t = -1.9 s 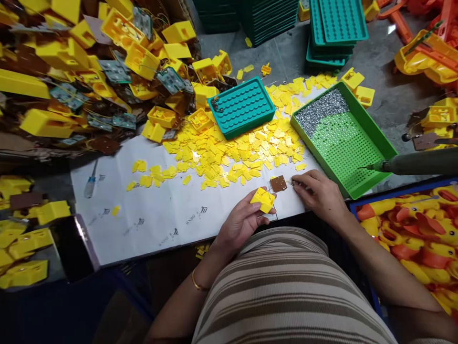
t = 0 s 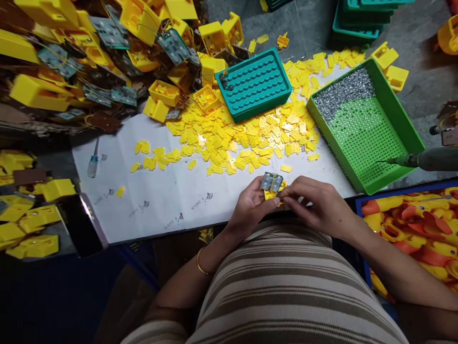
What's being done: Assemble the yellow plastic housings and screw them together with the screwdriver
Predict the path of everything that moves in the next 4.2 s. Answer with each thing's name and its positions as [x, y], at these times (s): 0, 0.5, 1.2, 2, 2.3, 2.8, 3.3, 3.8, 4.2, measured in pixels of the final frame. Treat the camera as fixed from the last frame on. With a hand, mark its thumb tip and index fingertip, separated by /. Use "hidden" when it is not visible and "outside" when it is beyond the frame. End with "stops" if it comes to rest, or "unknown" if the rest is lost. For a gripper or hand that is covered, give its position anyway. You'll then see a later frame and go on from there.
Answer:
yellow plastic housing: [273, 194] [270, 197] [267, 188] [264, 181] [259, 176] [269, 183] [273, 190] [271, 186] [270, 179]
small wired circuit board: [271, 182] [271, 184] [274, 178] [278, 172] [286, 172] [288, 165] [278, 161] [284, 169] [284, 167]
left hand: [283, 199]/[276, 180] [285, 199]/[277, 187] [276, 194]/[274, 181] [273, 187]/[271, 172] [267, 182]/[264, 166] [277, 183]/[275, 177] [280, 191]/[282, 179] [279, 188]/[277, 176] [266, 173]/[271, 165]
right hand: [288, 201]/[280, 201] [273, 190]/[277, 186] [276, 180]/[278, 173] [282, 172]/[283, 167] [284, 176]/[277, 171] [287, 167]/[288, 165] [279, 170]/[292, 164] [286, 168]/[281, 165] [281, 175]/[282, 161]

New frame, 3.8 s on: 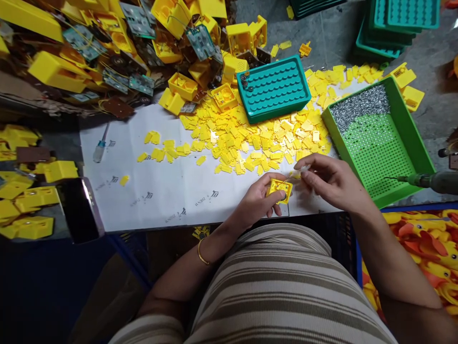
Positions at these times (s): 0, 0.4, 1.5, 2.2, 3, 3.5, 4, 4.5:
yellow plastic housing: [280, 190] [280, 183] [279, 183] [284, 185] [278, 187] [276, 187] [300, 184] [322, 187]
small wired circuit board: [296, 175] [298, 173] [277, 203] [285, 198] [280, 195] [279, 193] [301, 184] [322, 187]
gray electric screwdriver: [440, 182] [440, 182] [440, 182] [440, 182] [440, 182] [440, 182] outside outside
left hand: [288, 193]/[285, 181] [277, 178]/[282, 169] [282, 195]/[283, 170] [283, 191]/[290, 175] [288, 196]/[286, 179] [286, 192]/[284, 178] [306, 185]/[304, 177] [334, 187]/[325, 180]
right hand: [299, 175]/[293, 171] [293, 182]/[296, 167] [294, 212]/[274, 205] [295, 195]/[287, 193] [290, 195]/[280, 191] [289, 195]/[279, 193] unknown

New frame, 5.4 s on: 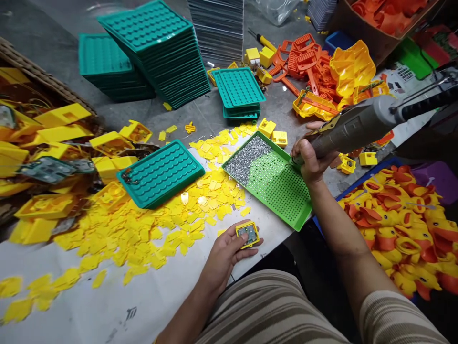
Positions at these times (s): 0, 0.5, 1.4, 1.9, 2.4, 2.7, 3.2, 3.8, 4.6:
yellow plastic housing: [248, 234] [248, 235] [250, 246] [228, 253] [197, 283] [173, 301] [163, 295] [157, 290] [138, 273]
small wired circuit board: [248, 234] [248, 235] [237, 248] [230, 257] hidden hidden hidden hidden hidden
gray electric screwdriver: [354, 130] [315, 233] [304, 270] [320, 200] [311, 204] stops
left hand: [250, 233]/[250, 225] [252, 234]/[254, 224] [256, 244]/[259, 239] [213, 245]/[234, 236] [196, 299]/[204, 257] [170, 322]/[184, 271] [160, 313]/[174, 269] [152, 308]/[168, 265] [138, 281]/[144, 252]
right hand: [302, 140]/[307, 130] [274, 262]/[275, 234] [246, 311]/[245, 303] [322, 192]/[328, 182] [152, 231]/[147, 218] [120, 184]/[134, 187] [123, 186]/[121, 184] [143, 183]/[140, 183] [163, 259]/[165, 258]

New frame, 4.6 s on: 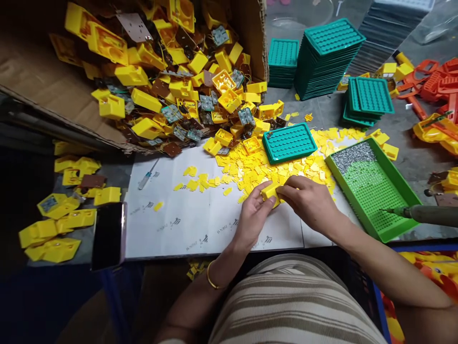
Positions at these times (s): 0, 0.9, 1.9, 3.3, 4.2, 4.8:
yellow plastic housing: [271, 193] [272, 193] [265, 189] [272, 191] [270, 214] [279, 204]
left hand: [278, 196]/[272, 183] [272, 192]/[271, 182] [265, 188]/[265, 180] [270, 193]/[272, 180] [275, 216]/[265, 205] [276, 206]/[275, 195]
right hand: [283, 194]/[280, 195] [277, 145]/[272, 145] [273, 188]/[273, 189] [284, 197]/[278, 190] [288, 189]/[286, 184] [289, 184]/[287, 184]

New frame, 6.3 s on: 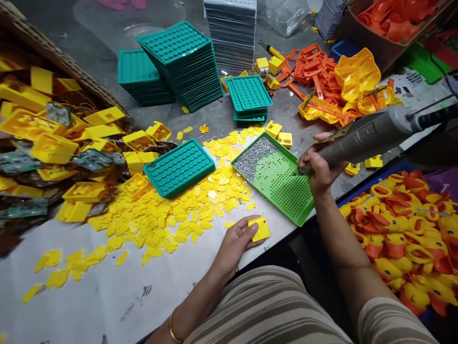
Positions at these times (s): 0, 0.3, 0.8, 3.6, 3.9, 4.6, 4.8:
gray electric screwdriver: [365, 140] [352, 135] [345, 136] hidden hidden hidden hidden
yellow plastic housing: [74, 211] [74, 211] [74, 211] [64, 219] [29, 248] [32, 288] [25, 290]
small wired circuit board: hidden hidden hidden [87, 221] [52, 227] [62, 264] [54, 268]
left hand: [260, 223]/[260, 219] [260, 222]/[260, 217] [259, 219]/[259, 216] [63, 215]/[60, 212] outside/[22, 247] outside/[16, 285] outside/[13, 286]
right hand: [315, 152]/[315, 139] [307, 144]/[307, 135] [302, 146]/[302, 138] unknown

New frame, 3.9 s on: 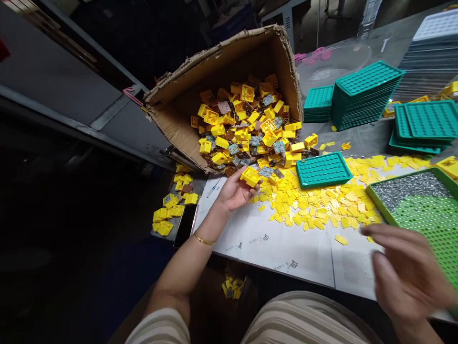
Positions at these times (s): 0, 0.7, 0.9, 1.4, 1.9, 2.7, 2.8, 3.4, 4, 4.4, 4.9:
yellow plastic housing: [250, 177] [240, 193] [236, 192] [226, 191] [222, 190] [277, 218] [293, 228] [307, 238] stops
small wired circuit board: [266, 172] [256, 191] [252, 191] [245, 191] [237, 194] [288, 210] [294, 213] [297, 220] [306, 216] hidden hidden
left hand: [247, 165]/[257, 175] [238, 185]/[248, 189] [235, 186]/[245, 189] [226, 184]/[238, 186] [222, 184]/[232, 186] [271, 208]/[287, 213] [285, 215]/[299, 221] [305, 229]/[315, 230] [302, 222]/[314, 224] [305, 222]/[316, 224] [316, 246]/[317, 229]
right hand: [357, 248]/[360, 235] [269, 187]/[262, 185] [266, 186]/[263, 183] [260, 189]/[248, 181] [264, 185]/[264, 184] [303, 220]/[300, 216] [317, 225]/[315, 219] [320, 239]/[317, 228] [324, 238]/[325, 230] [317, 243]/[312, 239] [316, 247]/[317, 245]

